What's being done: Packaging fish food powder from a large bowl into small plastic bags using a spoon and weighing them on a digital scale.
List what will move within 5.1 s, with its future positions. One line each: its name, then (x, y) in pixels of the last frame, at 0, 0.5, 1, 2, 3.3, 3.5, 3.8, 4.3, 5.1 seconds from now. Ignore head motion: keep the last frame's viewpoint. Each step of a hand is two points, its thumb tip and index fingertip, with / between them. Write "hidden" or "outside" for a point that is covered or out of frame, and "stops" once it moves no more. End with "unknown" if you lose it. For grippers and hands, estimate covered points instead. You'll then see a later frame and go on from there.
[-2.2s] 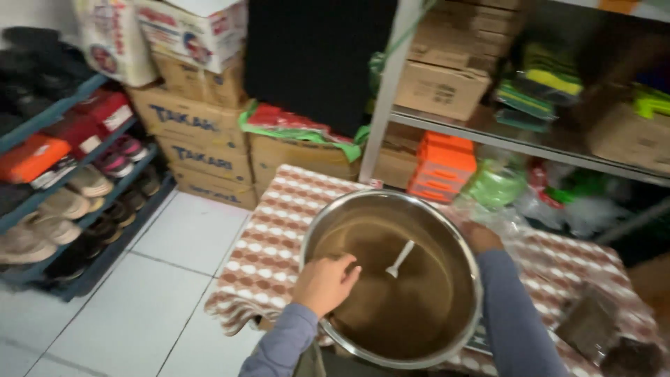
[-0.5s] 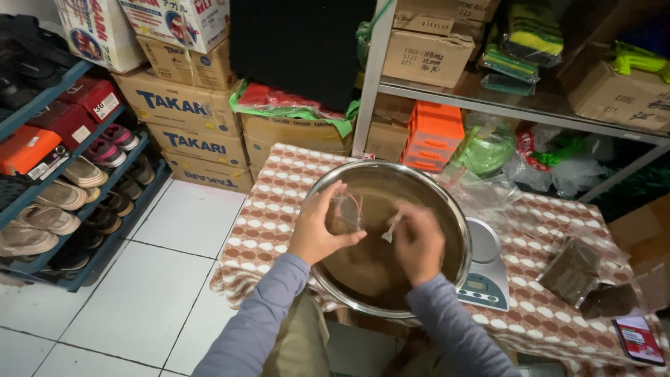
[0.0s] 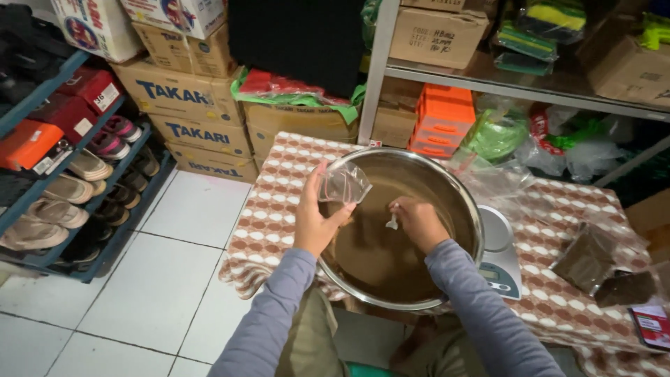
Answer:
white plastic spoon: (394, 218) (379, 221) (363, 225) (376, 252) (421, 221) (421, 221) (421, 221) (421, 221) (407, 209)
small clear plastic bag: (342, 186) (337, 189) (335, 186) (339, 190) (367, 212) (361, 209) (372, 203) (362, 201) (372, 204)
left hand: (355, 202)/(320, 162) (352, 202)/(314, 163) (343, 196)/(307, 166) (345, 197)/(308, 167) (359, 207)/(354, 175) (358, 204)/(352, 170) (380, 213)/(364, 173) (374, 206)/(350, 163) (384, 226)/(365, 181)
right hand: (393, 202)/(395, 205) (356, 191)/(355, 187) (378, 223)/(371, 222) (394, 245)/(377, 246) (363, 263)/(377, 191) (366, 249)/(371, 205) (368, 239)/(366, 211) (395, 224)/(405, 190) (417, 197)/(417, 198)

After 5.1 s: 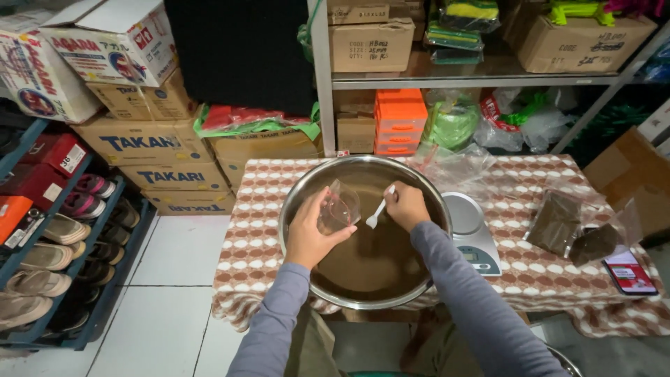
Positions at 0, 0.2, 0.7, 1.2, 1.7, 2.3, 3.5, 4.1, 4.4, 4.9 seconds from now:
white plastic spoon: (380, 208) (378, 215) (399, 192) (404, 187) (394, 189) (390, 198) (372, 200) (380, 214) (391, 203) (386, 195)
small clear plastic bag: (338, 210) (340, 212) (350, 218) (346, 209) (350, 215) (350, 214) (351, 218) stops
left hand: (354, 229)/(326, 189) (357, 232)/(329, 190) (361, 240)/(340, 200) (359, 228)/(336, 196) (362, 235)/(340, 199) (361, 233)/(339, 199) (362, 237)/(342, 205) stops
right hand: (387, 195)/(388, 196) (384, 206)/(380, 211) (422, 178)/(421, 182) (422, 176)/(422, 183) (416, 174)/(411, 175) (406, 180)/(405, 183) (386, 188)/(381, 190) (386, 201)/(387, 204) (407, 191)/(402, 192) (402, 182)/(397, 182)

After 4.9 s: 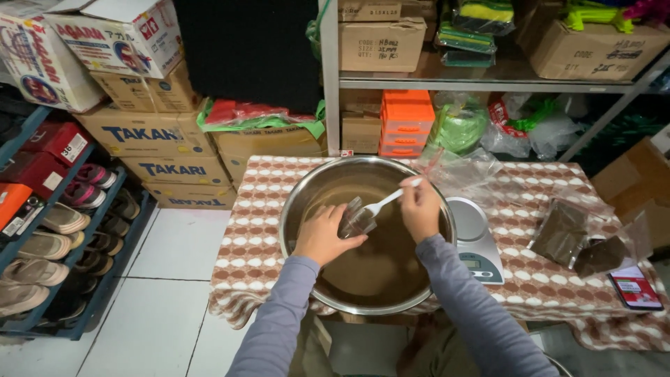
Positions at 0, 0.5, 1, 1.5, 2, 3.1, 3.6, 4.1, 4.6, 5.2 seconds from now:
white plastic spoon: (390, 197) (391, 210) (396, 205) (390, 197) (382, 213) (374, 203) (379, 214) (403, 190) (383, 196) (390, 207)
right hand: (407, 184)/(403, 185) (401, 194)/(402, 196) (413, 192)/(412, 192) (408, 186)/(402, 185) (391, 201)/(391, 204) (396, 190)/(389, 192) (385, 206)/(387, 211) (430, 181)/(429, 186) (409, 183)/(402, 185) (407, 194)/(404, 196)

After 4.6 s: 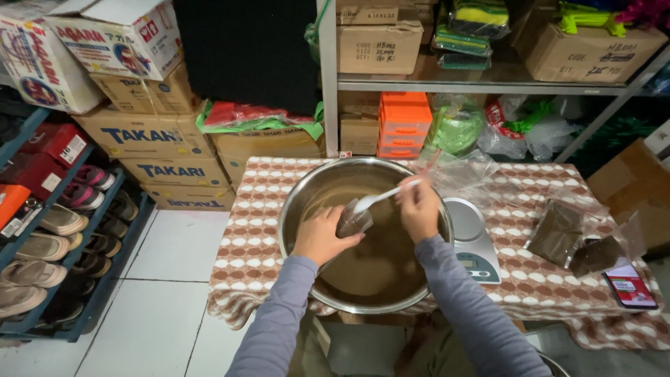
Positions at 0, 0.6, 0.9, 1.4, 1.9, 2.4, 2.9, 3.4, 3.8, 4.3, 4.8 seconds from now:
white plastic spoon: (383, 196) (390, 207) (402, 194) (382, 197) (385, 215) (402, 192) (395, 189) (383, 213) (393, 196) (374, 206) (375, 216)
right hand: (409, 183)/(402, 186) (407, 195)/(404, 197) (429, 184)/(428, 189) (407, 186)/(400, 187) (395, 203)/(394, 204) (430, 183)/(429, 187) (418, 182)/(413, 182) (390, 205)/(391, 207) (418, 186)/(414, 189) (393, 192)/(388, 192) (384, 206)/(385, 211)

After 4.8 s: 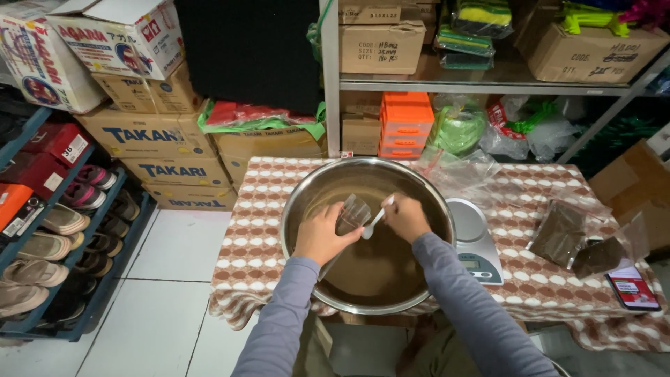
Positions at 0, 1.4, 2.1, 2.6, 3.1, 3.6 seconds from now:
white plastic spoon: (377, 217) (399, 198) (396, 207) (380, 200) (382, 216) (393, 208)
right hand: (386, 207)/(386, 212) (420, 184)/(415, 186) (418, 193)/(414, 195) (399, 188)/(393, 188) (394, 202)/(393, 203) (408, 198)/(403, 200)

